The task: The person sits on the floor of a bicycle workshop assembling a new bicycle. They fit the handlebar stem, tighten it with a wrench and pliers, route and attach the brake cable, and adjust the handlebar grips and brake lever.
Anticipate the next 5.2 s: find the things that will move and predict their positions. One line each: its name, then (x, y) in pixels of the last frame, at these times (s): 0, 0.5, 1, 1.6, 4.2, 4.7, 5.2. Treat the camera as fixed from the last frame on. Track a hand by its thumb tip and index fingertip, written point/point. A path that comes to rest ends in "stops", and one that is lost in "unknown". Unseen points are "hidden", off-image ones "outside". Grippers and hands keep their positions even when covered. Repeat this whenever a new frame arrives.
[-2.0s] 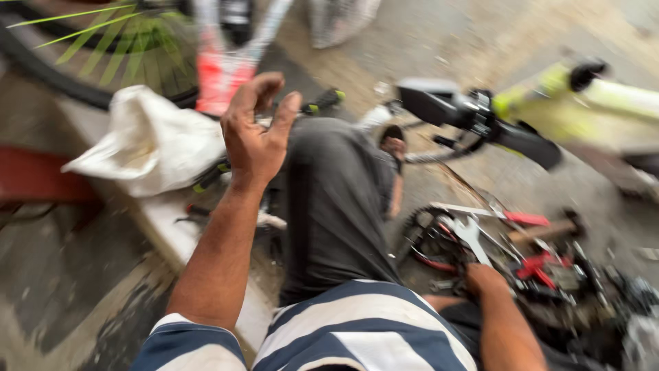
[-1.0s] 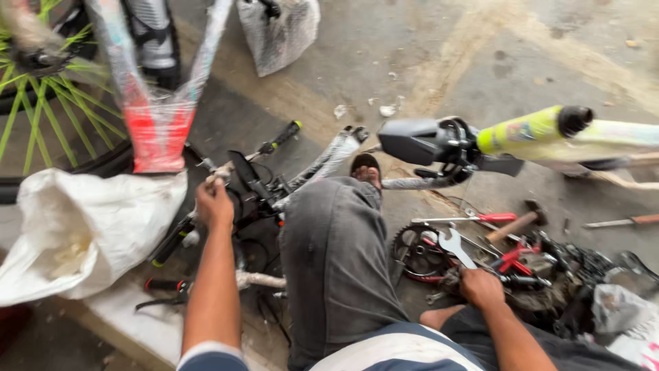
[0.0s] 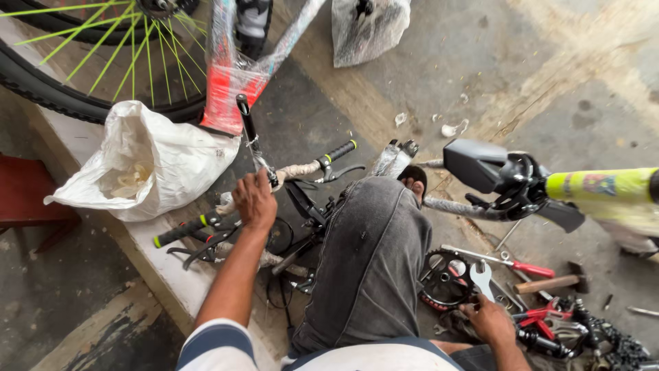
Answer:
handlebar with stem, black grips and brake cables: (270, 177) (207, 74) outside outside hidden hidden (547, 198)
large flat silver wrench: (485, 288) (471, 262) (476, 278) (491, 322) stops
left hand: (266, 184)/(263, 166) (225, 89)/(186, 64) outside (605, 204)/(610, 204) unknown
right hand: (457, 302)/(472, 298) (443, 268)/(456, 257) (573, 201)/(586, 188) (643, 196)/(624, 179) outside outside outside

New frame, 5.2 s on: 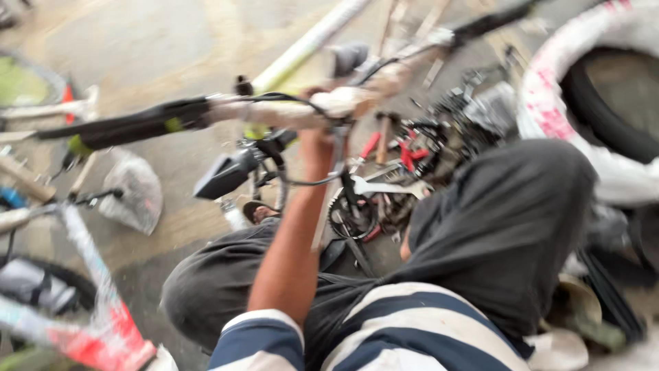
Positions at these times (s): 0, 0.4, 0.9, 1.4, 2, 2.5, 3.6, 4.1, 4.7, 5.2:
handlebar with stem, black grips and brake cables: (335, 103) (361, 71) (352, 48) (359, 42) (358, 46) (352, 45) (268, 88) (266, 89) (356, 95) (430, 94)
dark oil bottle with green cap: outside outside (485, 152) (478, 171) (475, 167) (475, 173) outside hidden hidden hidden
left hand: (349, 120)/(330, 104) (379, 90)/(376, 80) (374, 73)/(345, 68) (380, 66)/(342, 61) (377, 69)/(342, 65) (373, 70)/(342, 66) (293, 91)/(288, 104) (296, 91)/(286, 98) (356, 115)/(353, 95) (450, 100)/(398, 33)
right hand: (540, 323)/(541, 328) outside (512, 153)/(559, 102) (502, 173)/(571, 113) (500, 174)/(570, 116) (499, 178)/(566, 122) outside unknown

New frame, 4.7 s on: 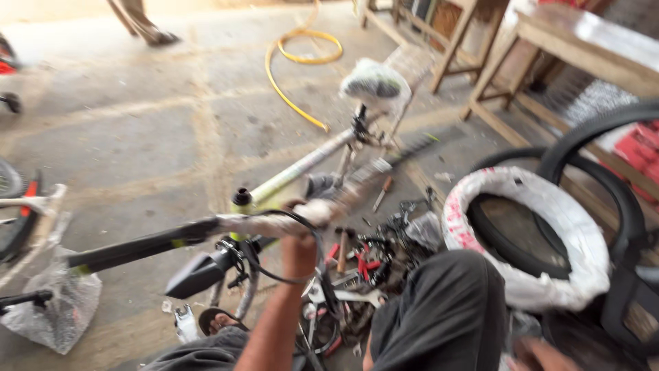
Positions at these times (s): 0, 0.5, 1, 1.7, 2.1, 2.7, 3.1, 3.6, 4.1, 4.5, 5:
handlebar with stem, black grips and brake cables: (314, 213) (376, 216) (406, 216) (453, 170) (442, 172) (379, 111) (308, 109) (301, 126) (291, 137) (285, 135) (258, 188)
left hand: (313, 230)/(311, 213) (391, 222)/(350, 171) (406, 207)/(396, 158) (367, 260)/(355, 243) (366, 258)/(353, 243) (309, 226)/(295, 215) (242, 222)/(230, 216) (247, 223)/(235, 218) (251, 226)/(237, 220) (286, 218)/(260, 198) (286, 213)/(263, 200)
right hand: (492, 341)/(496, 321) (386, 219)/(386, 173) (405, 183)/(396, 184) (445, 166)/(418, 181) (441, 162)/(411, 181) (397, 104)/(372, 126) (315, 103)/(324, 92) (320, 102)/(307, 106) (308, 111)/(293, 121) (292, 128)/(294, 115) (268, 158)/(258, 162)

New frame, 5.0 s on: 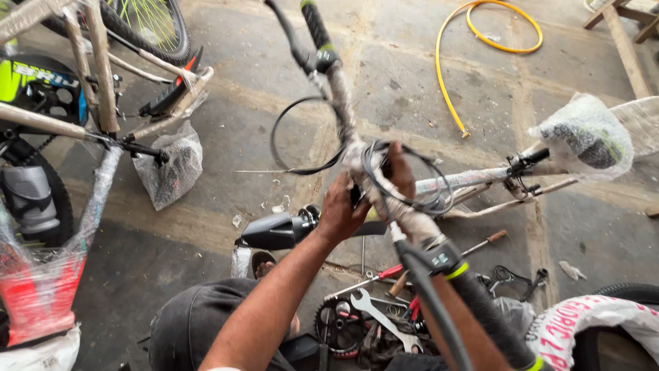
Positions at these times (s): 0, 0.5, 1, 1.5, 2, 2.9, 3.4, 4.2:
handlebar with stem, black grips and brake cables: (360, 160) (348, 166) (347, 155) (261, 123) (223, 102) (233, 116) (306, 149) (355, 152)
large flat silver wrench: (384, 321) (384, 321) (384, 321) (384, 321) (361, 315) (353, 324) (372, 311) (372, 311)
left hand: (369, 196)/(357, 172) (371, 195)/(375, 183) (372, 182)/(378, 174) (314, 163)/(316, 159) (294, 133)/(289, 135) (299, 149)/(295, 146) (346, 164)/(342, 156) (368, 177)/(368, 173)
right hand: (388, 141)/(376, 138) (411, 128)/(397, 133) (395, 143)/(394, 131) (378, 282)/(388, 275) (362, 320)/(356, 308) (372, 328)/(368, 323) (389, 222)/(394, 211) (382, 175)/(381, 166)

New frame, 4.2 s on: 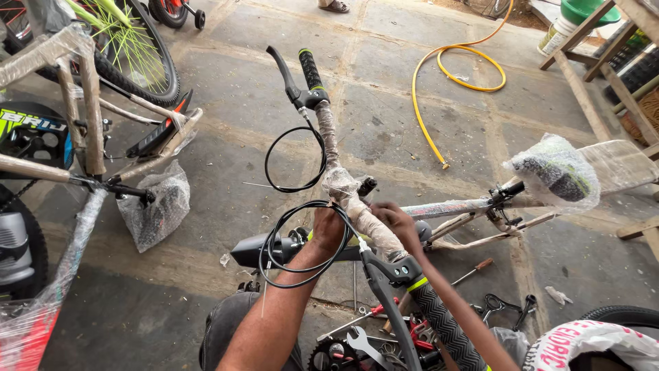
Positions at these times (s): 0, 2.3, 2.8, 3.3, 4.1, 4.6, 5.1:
handlebar with stem, black grips and brake cables: (342, 185) (283, 175) (282, 176) (279, 176) (304, 194) (337, 202) (346, 197)
left hand: (355, 210)/(355, 206) (299, 195)/(310, 185) (298, 190)/(309, 181) (299, 186)/(312, 179) (308, 199)/(324, 193) (333, 202)/(354, 198) (360, 213)/(363, 208)

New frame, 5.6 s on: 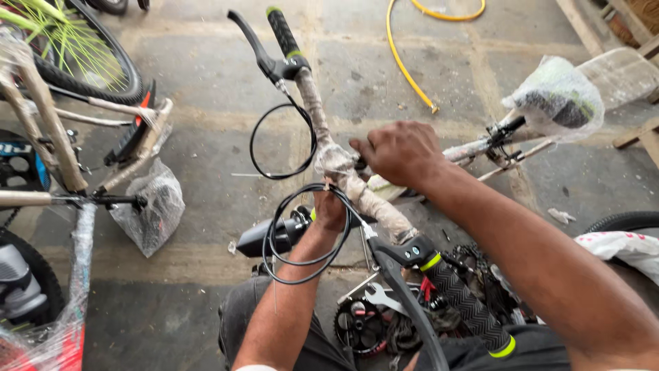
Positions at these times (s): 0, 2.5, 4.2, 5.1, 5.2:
handlebar with stem, black grips and brake cables: (335, 162) (270, 153) (144, 300) (299, 156) (314, 151)
left hand: (346, 171)/(355, 161) (303, 176)/(310, 182) (249, 125)/(249, 144) (341, 183)/(339, 179) (351, 174)/(348, 168)

